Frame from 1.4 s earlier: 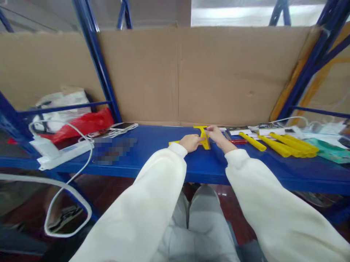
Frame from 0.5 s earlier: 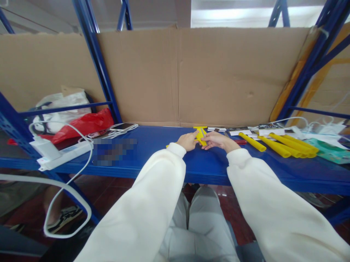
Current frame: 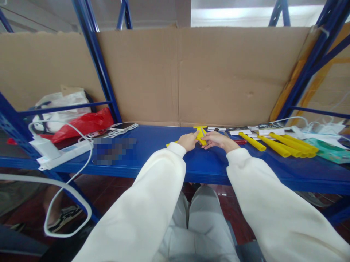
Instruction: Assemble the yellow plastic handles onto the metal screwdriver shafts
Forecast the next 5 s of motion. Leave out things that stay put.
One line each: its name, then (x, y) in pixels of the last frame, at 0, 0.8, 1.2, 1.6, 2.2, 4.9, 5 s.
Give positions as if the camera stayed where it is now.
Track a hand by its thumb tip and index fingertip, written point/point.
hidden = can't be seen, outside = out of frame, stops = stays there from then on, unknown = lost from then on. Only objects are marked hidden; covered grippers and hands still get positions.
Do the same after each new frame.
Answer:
right hand: (199, 139)/(199, 139) (198, 134)/(199, 134) (197, 133)/(199, 134) (197, 134)/(199, 135) (209, 128)/(210, 127) (221, 135)/(221, 133) (221, 135)/(220, 133)

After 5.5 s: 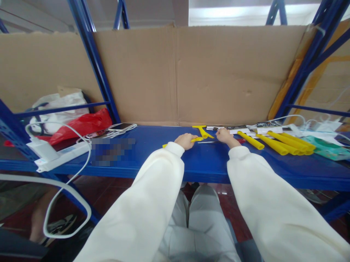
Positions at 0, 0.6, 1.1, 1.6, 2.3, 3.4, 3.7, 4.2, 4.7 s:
yellow plastic scraper with long handle: (188, 142) (186, 132) (184, 137) (189, 138) (189, 138) (188, 138) (188, 138) (187, 138) (176, 137)
left hand: (193, 141)/(198, 138) (191, 133)/(192, 136) (191, 133)/(192, 132) (194, 137)/(195, 135) (196, 137)/(196, 135) (197, 137)/(196, 134) (197, 137)/(196, 134) (193, 137)/(193, 134) (182, 138)/(182, 135)
right hand: (217, 135)/(214, 135) (216, 136)/(212, 136) (213, 133)/(211, 134) (200, 133)/(200, 135) (198, 132)/(198, 132) (197, 133)/(199, 134) (196, 133)/(199, 134) (204, 130)/(204, 128) (232, 141)/(228, 142)

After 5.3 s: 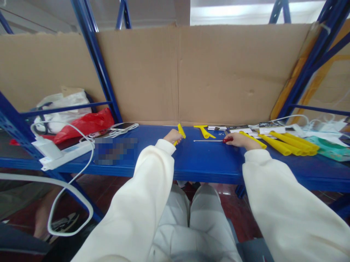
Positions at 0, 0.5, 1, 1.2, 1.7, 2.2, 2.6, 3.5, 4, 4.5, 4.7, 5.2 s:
red-handled screwdriver: (220, 140) (215, 140) (212, 138) stops
right hand: (225, 143)/(222, 142) (219, 142)/(218, 143) (216, 141)/(215, 141) (216, 141)/(216, 141) (216, 140)/(215, 141) (213, 140)/(215, 143) (211, 142)/(212, 141) stops

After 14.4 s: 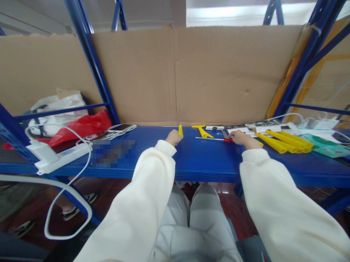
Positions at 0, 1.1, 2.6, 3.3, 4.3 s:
left hand: (181, 138)/(183, 140) (187, 140)/(192, 135) (189, 137)/(195, 134) stops

